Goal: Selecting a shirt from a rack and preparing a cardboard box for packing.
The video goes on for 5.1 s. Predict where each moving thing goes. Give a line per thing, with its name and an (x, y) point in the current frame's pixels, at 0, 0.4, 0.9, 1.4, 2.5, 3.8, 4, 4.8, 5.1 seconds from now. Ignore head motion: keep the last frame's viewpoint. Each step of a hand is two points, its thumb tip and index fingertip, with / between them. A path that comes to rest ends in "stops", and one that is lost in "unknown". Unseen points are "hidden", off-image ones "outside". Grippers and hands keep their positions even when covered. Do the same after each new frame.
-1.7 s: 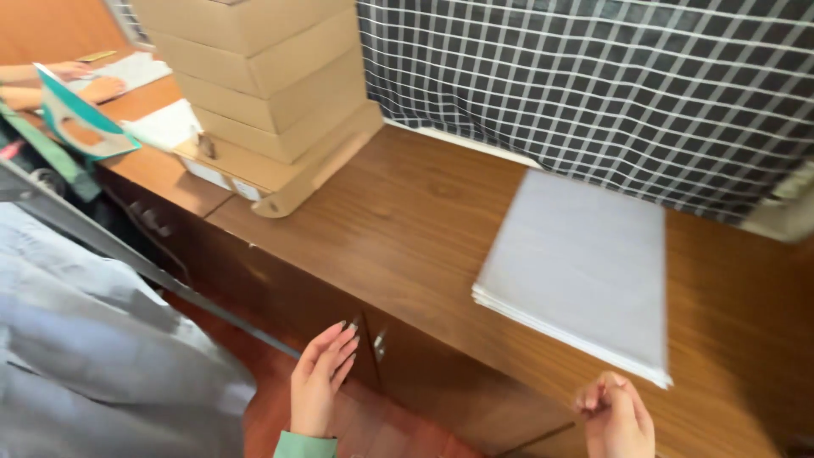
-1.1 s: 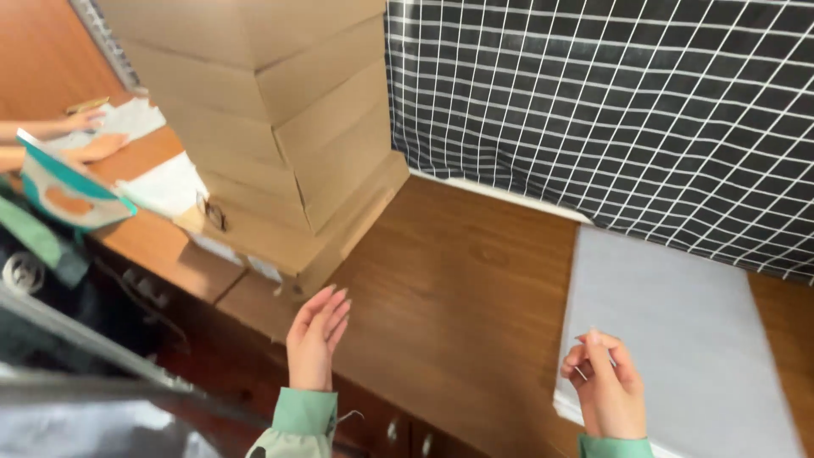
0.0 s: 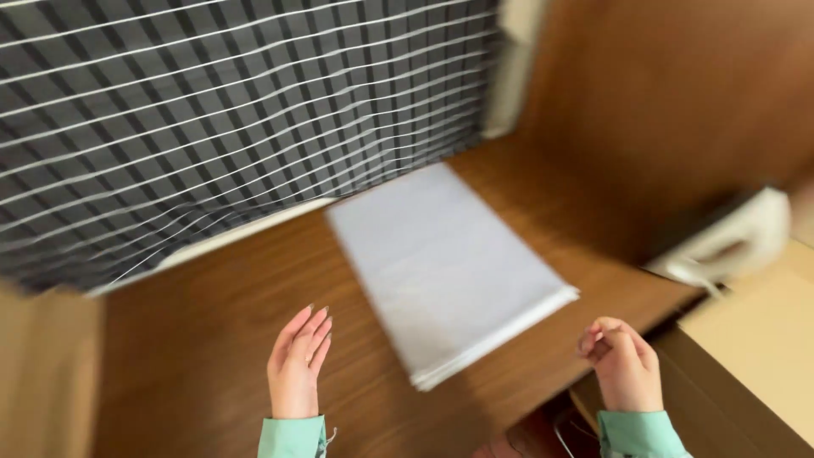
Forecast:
brown cardboard mailer box: (766, 350) (766, 350) (766, 350) outside outside (298, 363) (256, 404) (225, 389) (217, 350)
left hand: (307, 330)/(310, 311) (506, 300)/(508, 285) (690, 345)/(689, 331) (645, 334)/(627, 327) outside outside outside outside outside
right hand: (604, 334)/(592, 333) outside outside outside outside (454, 363)/(456, 372) (396, 364)/(400, 374) (349, 354)/(353, 349) (329, 328)/(337, 321)

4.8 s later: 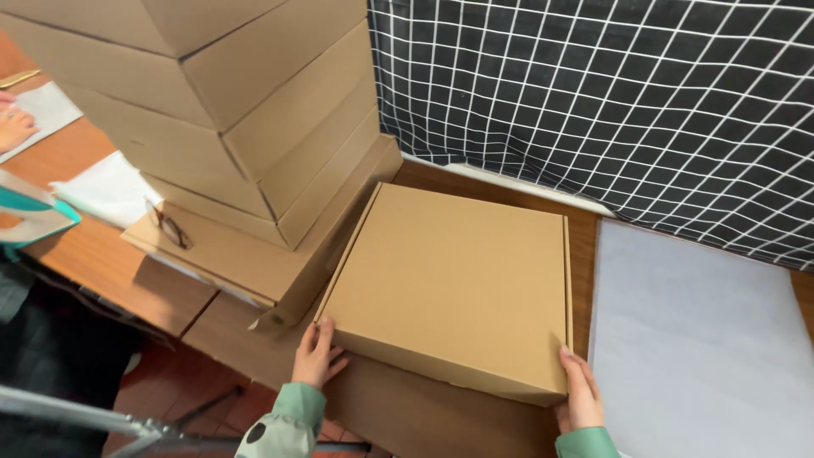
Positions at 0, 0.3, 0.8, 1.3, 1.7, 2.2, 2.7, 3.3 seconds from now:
brown cardboard mailer box: (454, 282) (465, 253) (448, 255) (444, 236) (447, 221) (456, 239) stops
clear plastic zip bag: hidden hidden hidden (429, 230) (429, 230) (429, 230) (441, 236) (444, 251)
left hand: (326, 319)/(312, 325) (344, 277)/(332, 284) (337, 259)/(324, 294) (300, 147)/(324, 172) (351, 31)/(372, 31) (396, 146)/(399, 141) (408, 234)/(385, 218) (402, 235)/(378, 243)
right hand: (563, 350)/(560, 347) (563, 315)/(563, 314) (565, 300)/(538, 307) (540, 317)/(551, 322) (541, 320)/(552, 327) (542, 325)/(553, 332) (544, 325)/(555, 331) (542, 325)/(549, 327)

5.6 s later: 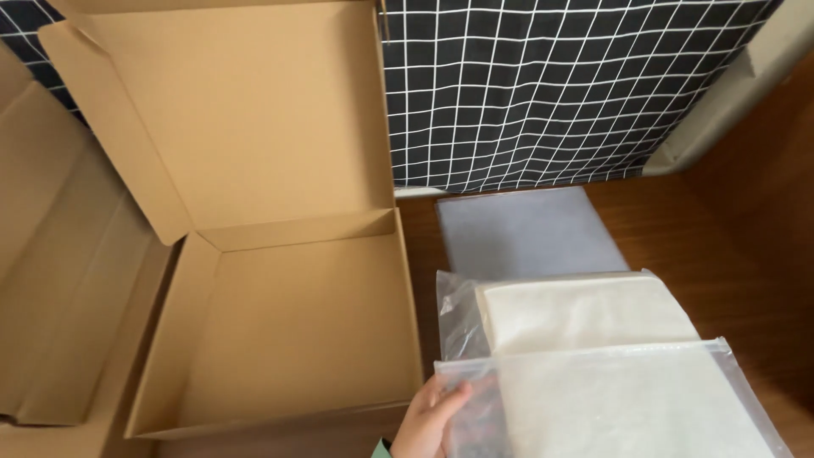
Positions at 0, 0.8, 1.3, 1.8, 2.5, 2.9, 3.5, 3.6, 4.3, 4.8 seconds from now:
clear plastic zip bag: (591, 375) (568, 265) (548, 257) (550, 255) (576, 283) (563, 311) (578, 312) (575, 313) (573, 316) (560, 308)
white folded shirt: (604, 375) (584, 260) (559, 253) stops
left hand: (461, 381)/(478, 370) (493, 271)/(488, 250) (470, 261)/(468, 270) (468, 258)/(457, 261) (520, 353)/(521, 345) (516, 441)/(524, 431) (514, 430)/(513, 421) (514, 429)/(512, 422) (509, 431)/(509, 435) (516, 432)/(509, 433)
right hand: (660, 396)/(596, 403) (641, 244)/(620, 239) (613, 243)/(611, 235) (622, 241)/(623, 231) (725, 329)/(723, 324) (719, 421)/(716, 395) (547, 431)/(535, 417) (544, 428)/(533, 421) (559, 427)/(544, 419) (697, 402)/(694, 397)

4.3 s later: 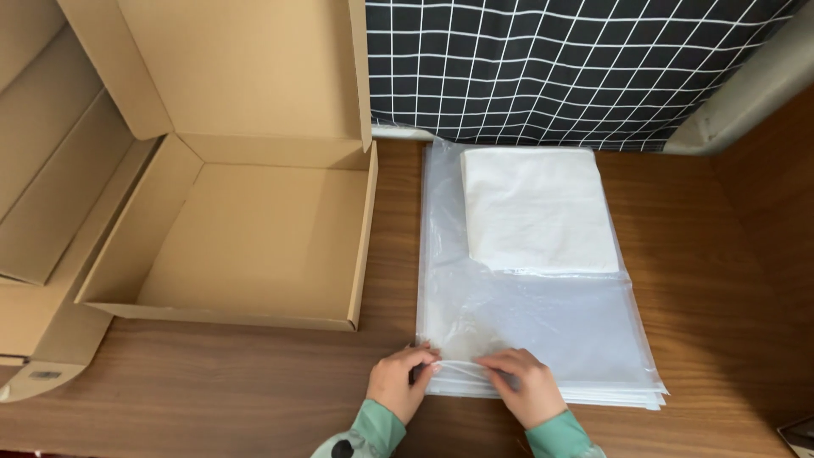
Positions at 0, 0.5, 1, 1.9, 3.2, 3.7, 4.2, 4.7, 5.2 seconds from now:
clear plastic zip bag: (530, 267) (526, 263) (523, 265) (527, 256) (500, 255) (492, 261) (501, 245) (504, 257) (521, 197)
white folded shirt: (537, 210) (537, 210) (537, 210) (534, 206) (526, 302) (542, 375) outside outside (654, 410)
left hand: (437, 363)/(436, 366) (441, 363)/(435, 364) (487, 361)/(489, 357) (519, 355)/(507, 352) (500, 195)/(479, 148) (500, 196)/(482, 143) (545, 340)/(561, 306) (542, 352)/(559, 312) (515, 320)/(553, 343)
right hand: (490, 370)/(477, 360) (642, 377)/(641, 371) (642, 379)/(646, 369) (542, 258)/(535, 256) (538, 370)/(552, 407) unknown

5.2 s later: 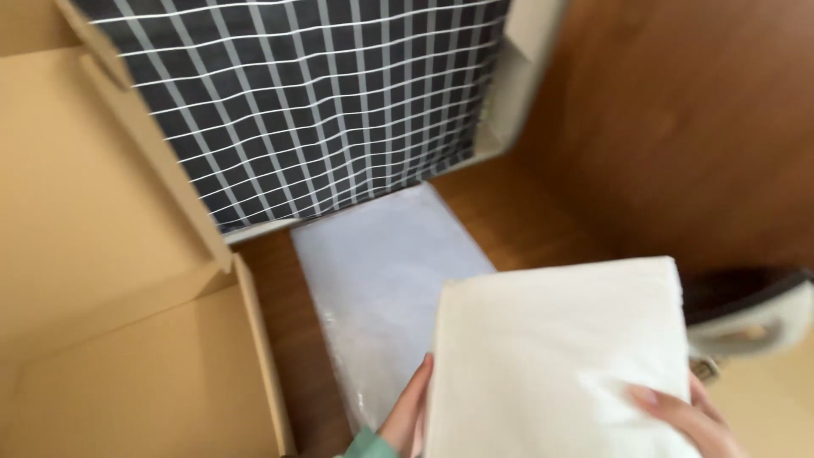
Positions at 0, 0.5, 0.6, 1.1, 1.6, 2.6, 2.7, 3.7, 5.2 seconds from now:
white folded shirt: (560, 369) (433, 315) (429, 323) (423, 317) stops
left hand: (431, 358)/(471, 357) (387, 344)/(368, 334) (387, 357)/(361, 350) (396, 271)/(368, 244) (376, 229)/(356, 210) (372, 435)/(357, 396) (375, 445)/(361, 408) outside/(390, 452) outside/(434, 440)
right hand: (639, 393)/(638, 359) (485, 284)/(477, 266) (483, 295)/(480, 282) (426, 236)/(418, 207) (399, 218)/(396, 191) (538, 324)/(517, 307) (547, 335)/(526, 318) (571, 356)/(558, 346) (542, 387)/(530, 375)

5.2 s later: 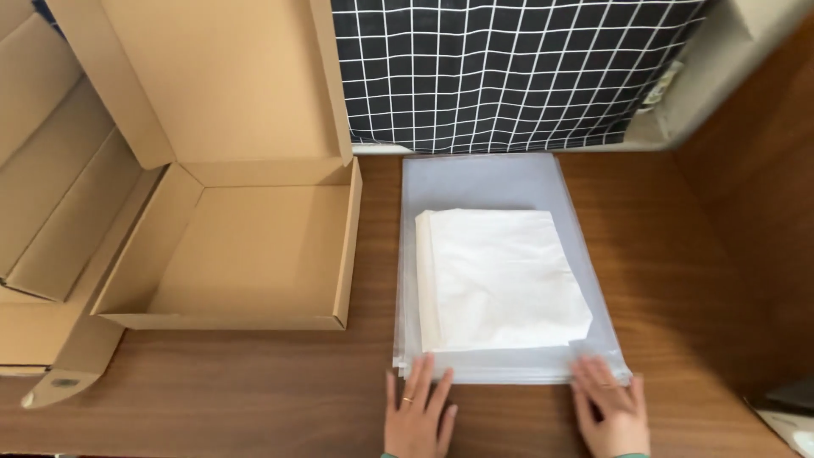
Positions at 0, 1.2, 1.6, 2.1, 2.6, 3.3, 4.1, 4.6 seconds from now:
white folded shirt: (496, 280) (494, 281) (505, 274) (392, 287) outside hidden hidden hidden
left hand: (454, 405)/(452, 368) (430, 284)/(400, 281) (457, 276)/(431, 265) (352, 378)/(311, 351) unknown
right hand: (581, 386)/(573, 368) (557, 276)/(571, 268) (539, 263)/(559, 271) (452, 264)/(440, 240) outside unknown

